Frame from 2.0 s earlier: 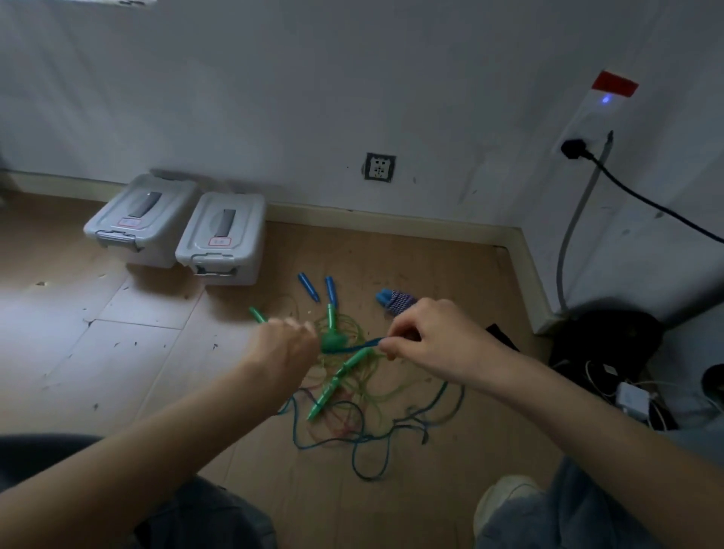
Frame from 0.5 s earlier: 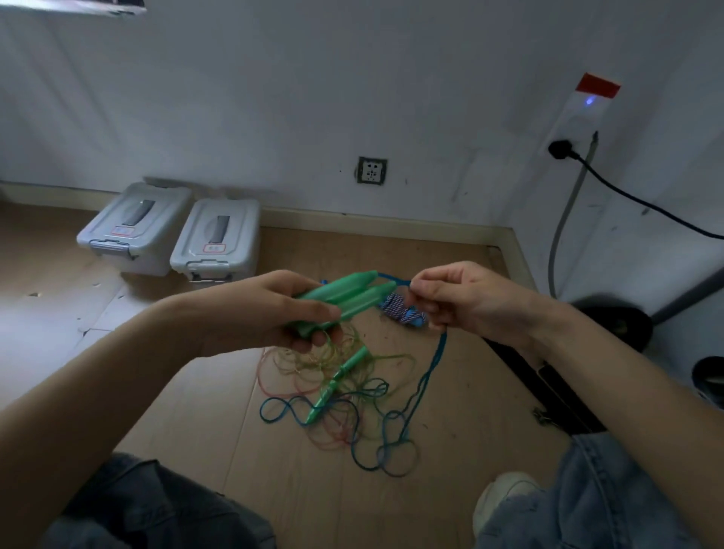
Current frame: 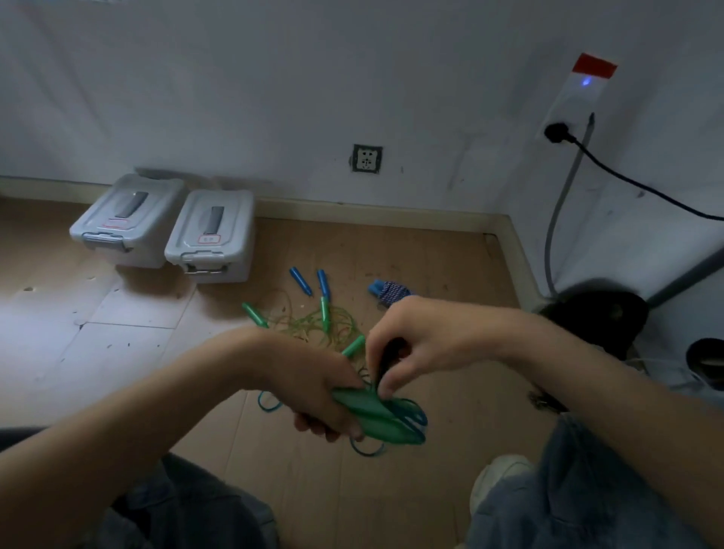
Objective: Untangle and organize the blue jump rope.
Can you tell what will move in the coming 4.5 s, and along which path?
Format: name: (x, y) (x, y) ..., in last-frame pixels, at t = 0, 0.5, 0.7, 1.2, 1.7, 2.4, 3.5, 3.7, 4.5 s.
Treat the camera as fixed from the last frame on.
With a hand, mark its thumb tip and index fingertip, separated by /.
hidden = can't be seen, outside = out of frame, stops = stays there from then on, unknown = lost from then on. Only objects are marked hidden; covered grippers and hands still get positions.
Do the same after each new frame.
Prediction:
blue jump rope with green handles: (382, 414) (371, 241) (327, 207) (278, 219) (426, 359) (300, 206) (338, 275) (378, 358) (376, 303)
left hand: (359, 428)/(354, 431) (367, 273)/(380, 253) (326, 236)/(339, 220) (269, 230)/(272, 218) (402, 342)/(397, 326) (313, 233)/(316, 229) (325, 288)/(310, 276) (363, 365)/(369, 331) (361, 310)/(349, 304)
right hand: (372, 391)/(366, 380) (387, 267)/(397, 300) (386, 292)/(381, 318) (369, 277)/(390, 312) (411, 292)/(426, 315) (371, 294)/(395, 335) (375, 291)/(404, 322) (384, 273)/(410, 305) (369, 336)/(392, 356)

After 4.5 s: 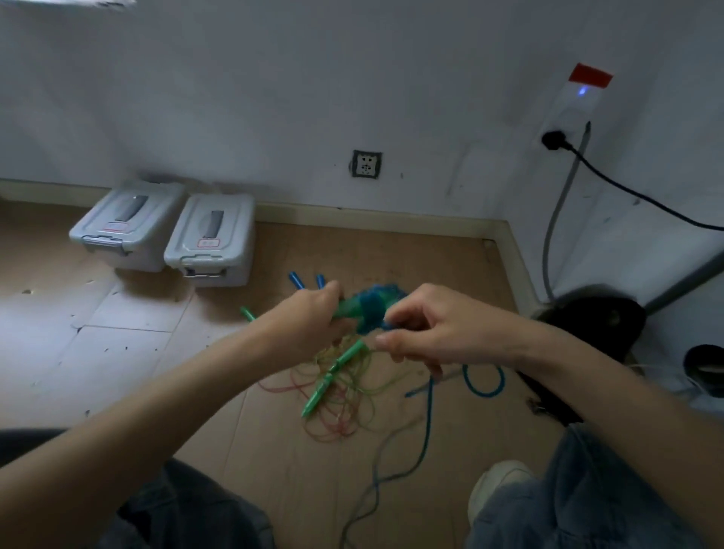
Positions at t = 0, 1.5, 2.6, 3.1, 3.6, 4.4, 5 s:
blue jump rope with green handles: (373, 308) (410, 335) (406, 360) (320, 258) (332, 291) (402, 277) (390, 328)
left hand: (359, 315)/(347, 309) (373, 336)/(398, 331) (377, 356)/(389, 351) (304, 269)/(314, 272) (317, 304)/(318, 308) (372, 290)/(390, 274) (369, 329)/(382, 311)
right hand: (367, 341)/(389, 361) (390, 298)/(426, 308) (392, 273)/(439, 304) (421, 228)/(459, 268) (366, 283)/(410, 313) (394, 278)/(415, 312) (408, 256)/(456, 288)

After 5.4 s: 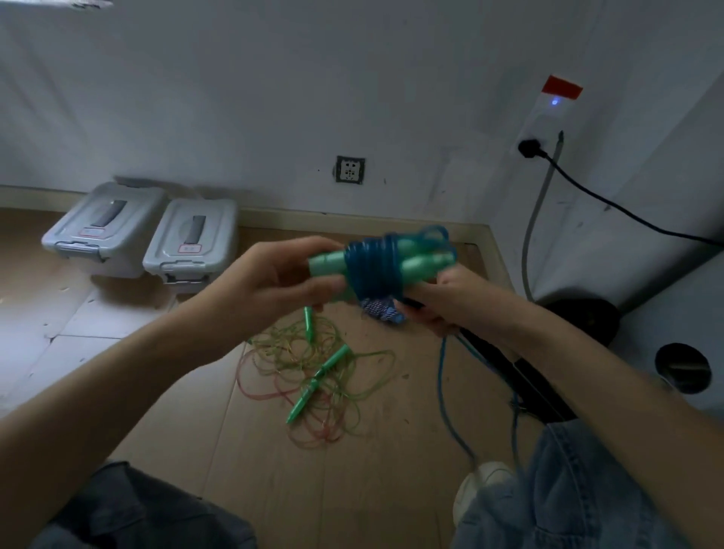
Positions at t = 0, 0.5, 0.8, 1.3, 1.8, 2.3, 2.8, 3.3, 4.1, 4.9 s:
blue jump rope with green handles: (377, 267) (347, 296) (389, 313) (361, 286) (370, 302) (357, 308) (306, 264) (335, 302) (338, 297) (339, 309)
left hand: (343, 287)/(365, 273) (319, 303)/(334, 285) (352, 320)/(380, 298) (327, 298)/(341, 273) (344, 321)/(361, 260) (386, 341)/(368, 286) (304, 220)/(334, 243) (338, 261)/(371, 302) (339, 258)/(370, 274) (368, 314)/(378, 294)
right hand: (369, 289)/(415, 318) (383, 251)/(420, 287) (387, 255)/(405, 292) (391, 251)/(399, 275) (378, 249)/(394, 277) (371, 268)/(380, 301) (371, 268)/(377, 264) (386, 238)/(374, 239) (378, 269)/(382, 257) (371, 284)/(372, 259)

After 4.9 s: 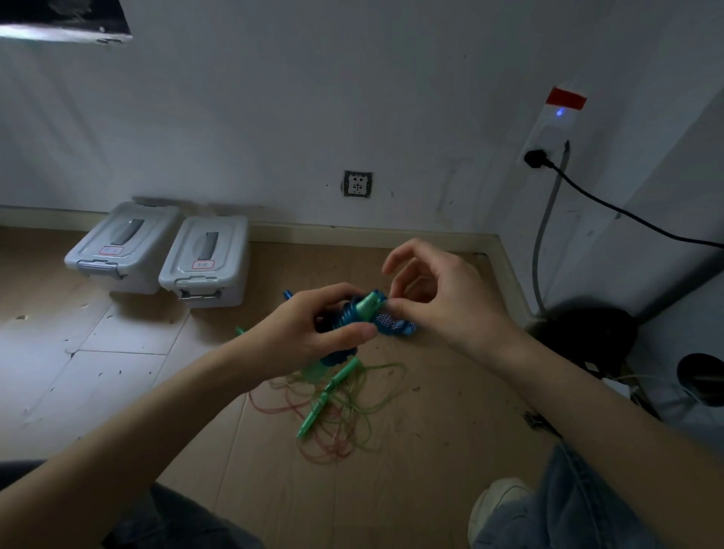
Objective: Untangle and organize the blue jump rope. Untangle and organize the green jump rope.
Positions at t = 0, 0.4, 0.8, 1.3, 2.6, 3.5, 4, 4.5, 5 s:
blue jump rope with green handles: (345, 325) (352, 332) (350, 315) (347, 319) (387, 370) (362, 364) (371, 325) stops
green jump rope: (339, 383) (339, 383) (339, 383) (339, 383) (339, 383) (339, 383) (339, 383) (339, 383) (314, 306)
left hand: (373, 331)/(384, 310) (369, 366)/(376, 308) (376, 344)/(375, 282) (355, 349)/(361, 301) (379, 402)/(413, 358) (366, 392)/(378, 321) (314, 350)/(299, 314) (319, 406)/(314, 388) (302, 366)/(299, 360)
right hand: (377, 300)/(377, 275) (370, 313)/(370, 309) (396, 279)/(402, 291) (387, 270)/(394, 298) (395, 271)/(407, 282) (402, 283)/(406, 297) (382, 339)/(384, 337) (394, 348)/(411, 344) (346, 390)/(352, 367)

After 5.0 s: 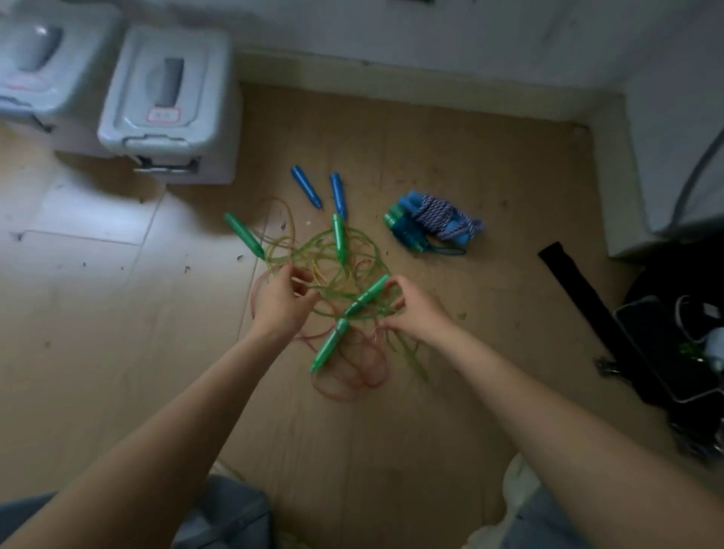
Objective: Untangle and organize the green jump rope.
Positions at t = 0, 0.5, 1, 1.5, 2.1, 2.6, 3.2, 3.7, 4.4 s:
left hand: (314, 288)/(310, 279) outside/(506, 201) unknown

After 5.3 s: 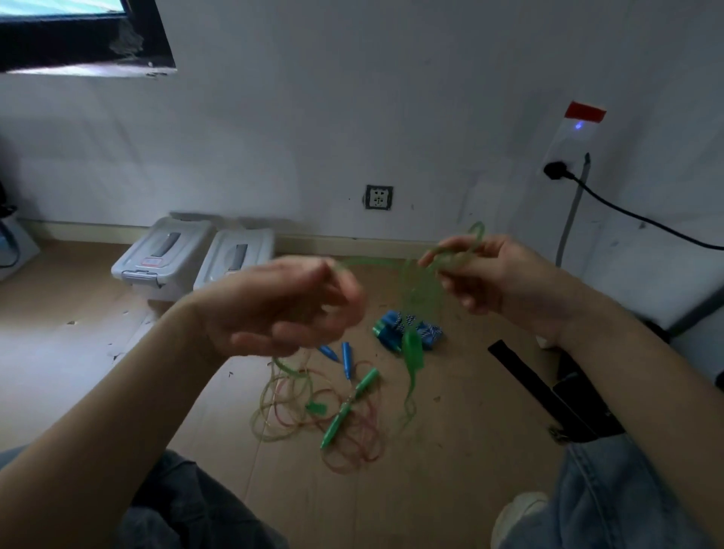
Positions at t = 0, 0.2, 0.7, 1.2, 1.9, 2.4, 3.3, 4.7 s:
green jump rope: (390, 294) (379, 294) (394, 346) (384, 279) (389, 317) (375, 326) (389, 336) (365, 332)
left hand: (344, 271)/(382, 295) (350, 240)/(382, 254) (404, 315)/(406, 306) (333, 253)/(343, 261) (394, 315)/(409, 302) (379, 293)/(384, 295) (382, 320)/(382, 324) (357, 257)/(367, 259)
right hand: (436, 266)/(421, 268) (421, 275)/(417, 273) (396, 300)/(404, 299) (438, 249)/(425, 262) (425, 255)/(418, 261) (384, 307)/(390, 300) (396, 285)/(410, 300) (380, 324)/(367, 293)

